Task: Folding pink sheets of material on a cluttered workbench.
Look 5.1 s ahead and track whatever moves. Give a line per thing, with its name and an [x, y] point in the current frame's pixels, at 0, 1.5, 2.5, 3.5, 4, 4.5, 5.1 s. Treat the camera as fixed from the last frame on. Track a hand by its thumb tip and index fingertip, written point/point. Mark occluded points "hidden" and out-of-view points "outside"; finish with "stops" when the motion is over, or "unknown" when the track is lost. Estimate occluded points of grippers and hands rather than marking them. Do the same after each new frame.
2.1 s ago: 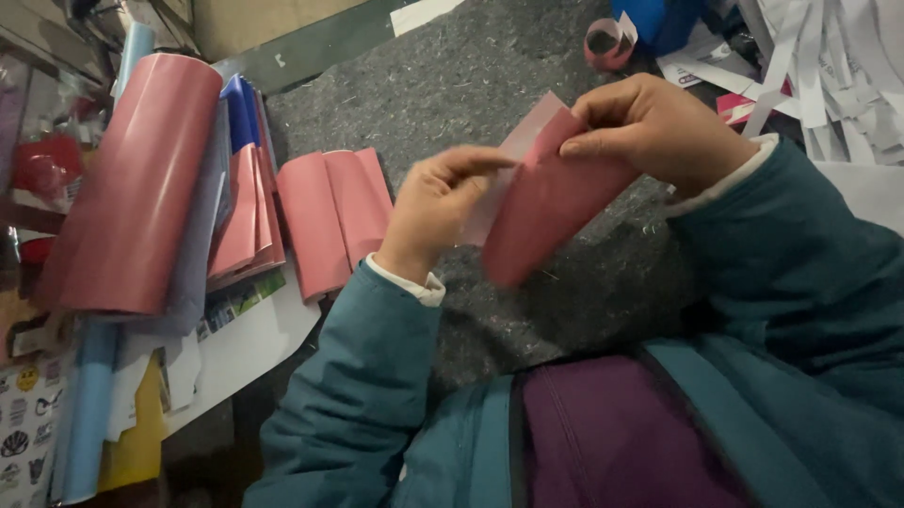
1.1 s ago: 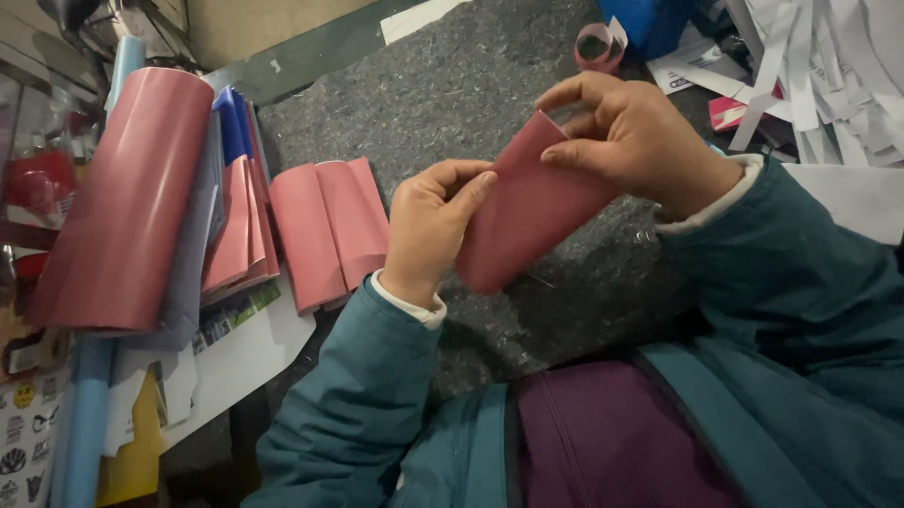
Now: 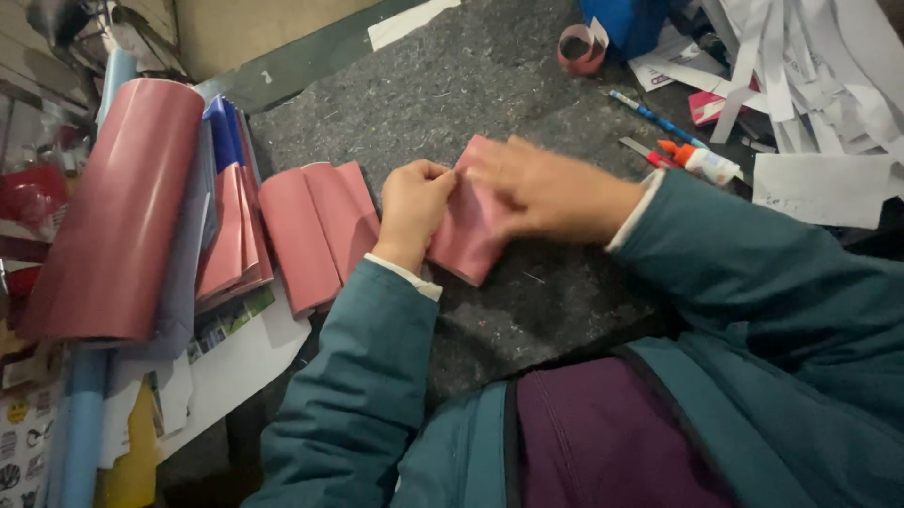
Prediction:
pink sheet with white backing: [473, 214] [504, 189] [496, 192] [496, 190] [492, 182] stops
left hand: [455, 171]/[451, 177] [456, 151]/[462, 172] [511, 211]/[495, 196] [500, 226]/[477, 221] [521, 220]/[524, 196] [522, 229]/[526, 199] [527, 235]/[526, 204]
right hand: [506, 208]/[470, 163] [534, 133]/[536, 113] [589, 214]/[577, 205] [563, 199]/[586, 199] [559, 197]/[582, 197] [558, 199]/[581, 196] [570, 286]/[561, 197]

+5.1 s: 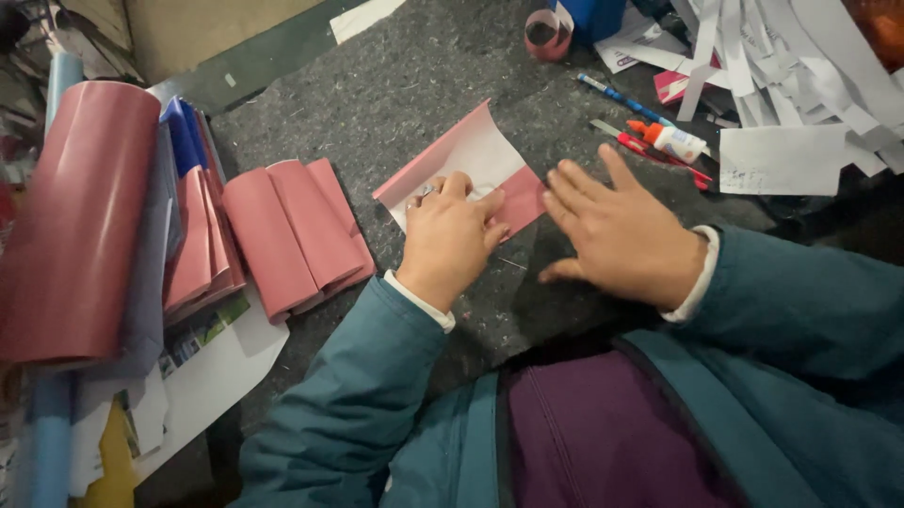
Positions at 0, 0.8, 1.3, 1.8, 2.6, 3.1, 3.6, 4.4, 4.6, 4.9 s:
pink sheet with white backing: [466, 175] [475, 209] [474, 207] [479, 203] [478, 188] stops
left hand: [503, 232]/[501, 200] [504, 295]/[492, 239] [486, 307]/[462, 277] [474, 256]/[479, 234] [474, 252]/[480, 226] [476, 244]/[483, 189] [485, 248]/[512, 200] stops
right hand: [549, 282]/[536, 192] [516, 306]/[498, 210] [515, 275]/[511, 210] [533, 150]/[527, 131] [533, 150]/[528, 125] [526, 141]/[532, 119] [524, 151]/[527, 135] stops

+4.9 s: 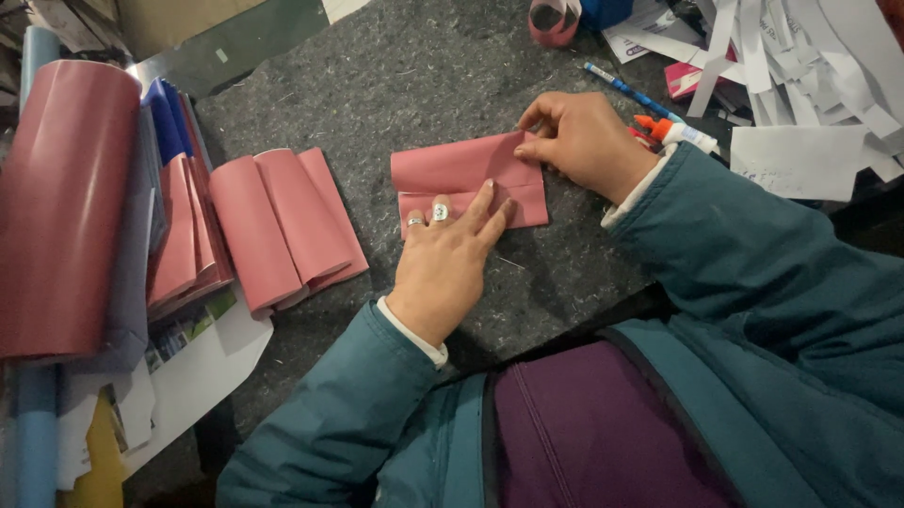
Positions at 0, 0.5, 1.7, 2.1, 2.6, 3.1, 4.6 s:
pink sheet with white backing: [469, 182] [465, 179] [465, 191] [456, 193] [478, 191] [474, 195] [433, 139]
left hand: [473, 250]/[504, 200] [476, 247]/[477, 219] [445, 238]/[450, 208] [527, 190]/[473, 131] [498, 192]/[441, 139] [491, 198]/[416, 146] [363, 280]/[352, 245]
right hand: [520, 152]/[525, 131] [471, 235]/[458, 178] [483, 253]/[468, 161] [485, 242]/[465, 158] [499, 248]/[517, 139] [502, 202]/[515, 135] [498, 98]/[495, 96]

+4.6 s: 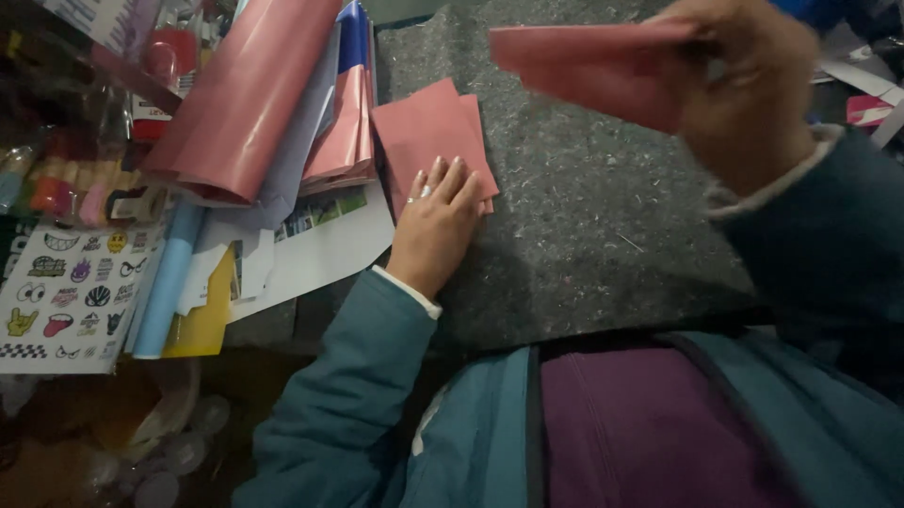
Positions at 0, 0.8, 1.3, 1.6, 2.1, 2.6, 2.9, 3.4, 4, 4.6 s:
pink sheet with white backing: [600, 71] [429, 138] [458, 142] [462, 136] [456, 115] [467, 128] [471, 125] [468, 125] [477, 136] [470, 130]
bunch of loosely folded pink sheets: [434, 144] [472, 120] [408, 140] [410, 138] [430, 67] [451, 90] [449, 88] [454, 80] [458, 102] [451, 94]
left hand: [471, 207]/[473, 172] [403, 189]/[384, 176] [444, 176]/[412, 173] [446, 154]/[435, 154] [442, 156]/[421, 117] [447, 153]/[434, 117] [454, 163]/[434, 118] [444, 159]/[425, 126] [456, 168]/[452, 139] [449, 169]/[381, 103]
right hand: [677, 41]/[676, 37] [449, 235]/[434, 205] [474, 137]/[500, 84] [473, 139]/[497, 86] [491, 122]/[478, 73] [485, 145]/[471, 123] [488, 143]/[469, 110] [489, 144]/[474, 112] [486, 158]/[467, 110] [484, 155]/[468, 123]

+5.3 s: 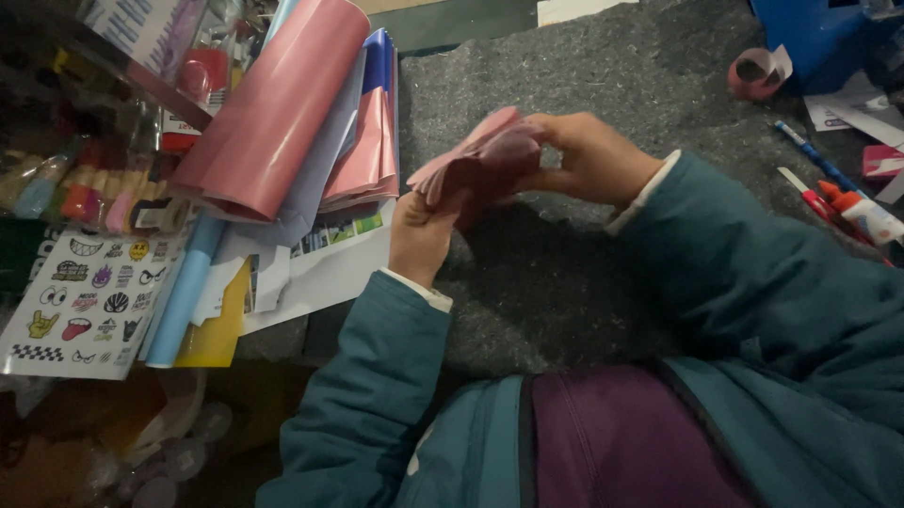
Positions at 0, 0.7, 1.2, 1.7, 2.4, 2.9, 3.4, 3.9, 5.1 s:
pink sheet with white backing: [484, 169] [503, 170] [492, 172] [496, 181] [491, 182] [497, 178] [494, 167] [492, 172] [486, 183]
left hand: [465, 194]/[471, 176] [485, 191]/[477, 149] [523, 210]/[494, 152] [491, 187]/[458, 142] [488, 214]/[453, 165] [489, 213]/[450, 162] [509, 209]/[463, 156] [513, 212]/[471, 160] [488, 198]/[452, 164]
right hand: [520, 189]/[499, 150] [525, 168]/[537, 152] [507, 178]/[495, 137] [496, 203]/[516, 126] [507, 217]/[520, 140] [529, 242]/[537, 171] [523, 211]/[542, 150] [518, 200]/[513, 155] [489, 208]/[497, 132]

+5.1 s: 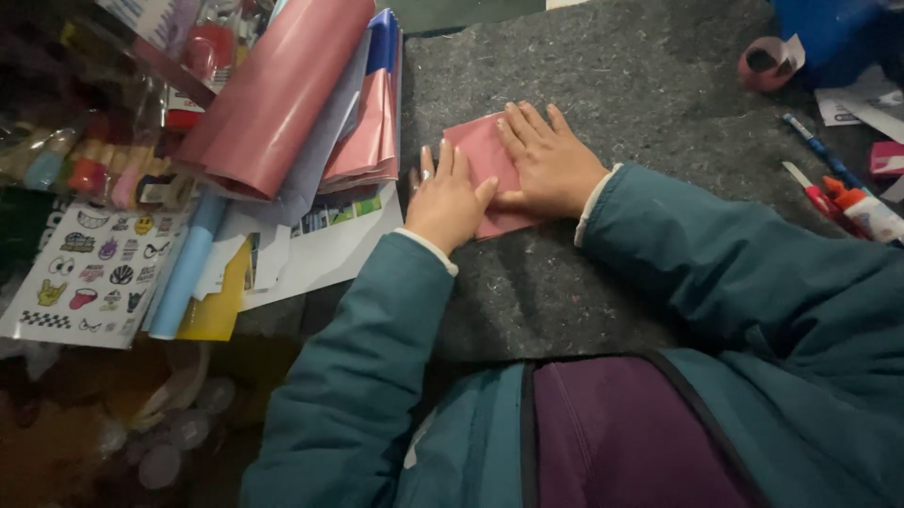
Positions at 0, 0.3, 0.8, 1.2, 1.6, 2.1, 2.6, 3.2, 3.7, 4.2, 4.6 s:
pink sheet with white backing: [490, 172] [492, 174] [496, 172] [502, 156] [497, 161] [503, 157] [505, 161] hidden hidden hidden hidden
stack of flat creased pink sheets: [364, 134] [364, 134] [364, 134] [364, 134] [364, 134] [367, 130] [378, 113] [497, 138] [490, 138] [497, 151] [499, 147]
folded blue sheets: [383, 41] [383, 41] [383, 41] [383, 41] [383, 41] [383, 41] [383, 41] [383, 41] [383, 41] [383, 41] [372, 100]
left hand: [492, 187]/[457, 151] [461, 163]/[453, 152] [471, 159]/[454, 154] [464, 149]/[453, 133] [465, 151]/[447, 134] [384, 186]/[363, 155] [374, 152]/[373, 148] [528, 208]/[520, 206] [459, 146]/[468, 141] [455, 158]/[442, 150] [381, 180]/[356, 161]
right hand: [492, 198]/[504, 121] [490, 199]/[503, 117] [484, 203]/[506, 118] [507, 131]/[541, 69] [503, 132]/[505, 96] [510, 136]/[511, 91] [510, 139]/[511, 93] [524, 103]/[515, 89] [515, 123]/[509, 77] [506, 144]/[497, 108] [512, 140]/[504, 107]

